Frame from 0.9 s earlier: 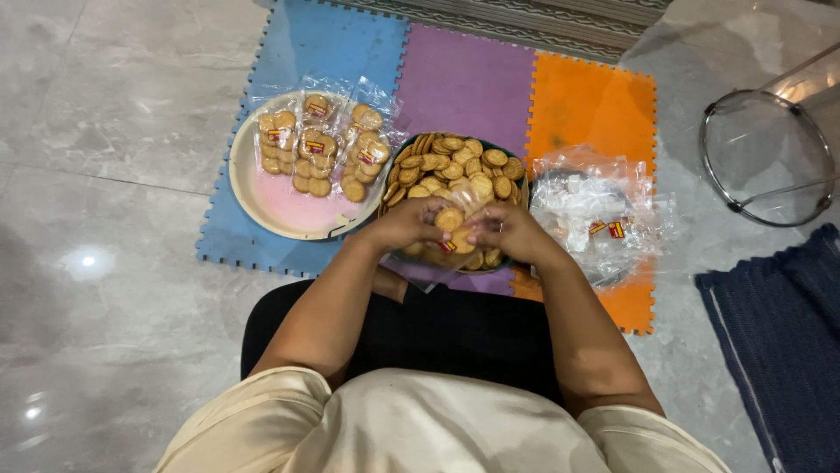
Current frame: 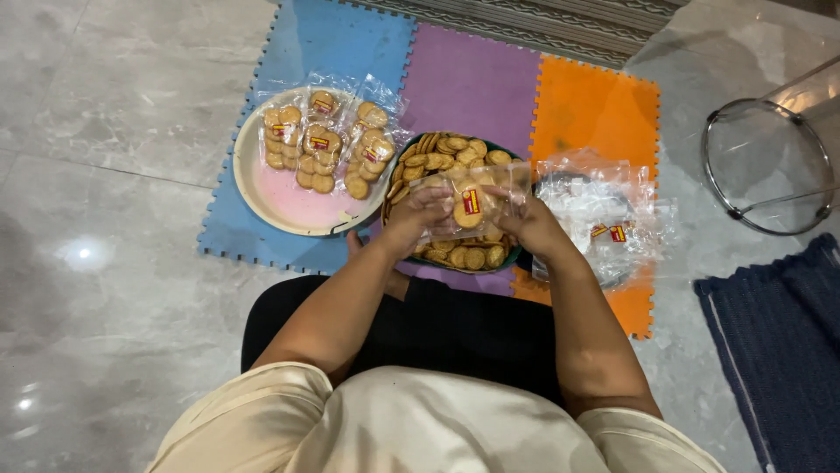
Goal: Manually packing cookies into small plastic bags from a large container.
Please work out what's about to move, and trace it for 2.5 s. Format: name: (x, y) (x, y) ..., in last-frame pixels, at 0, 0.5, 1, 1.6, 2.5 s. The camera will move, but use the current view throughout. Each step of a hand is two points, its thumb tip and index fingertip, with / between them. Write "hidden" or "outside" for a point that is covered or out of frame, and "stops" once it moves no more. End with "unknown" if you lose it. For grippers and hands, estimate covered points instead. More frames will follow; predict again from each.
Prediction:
right hand: (496, 223)/(492, 189) (464, 218)/(472, 183) (466, 212)/(476, 189) (471, 221)/(471, 194) (490, 210)/(484, 196)

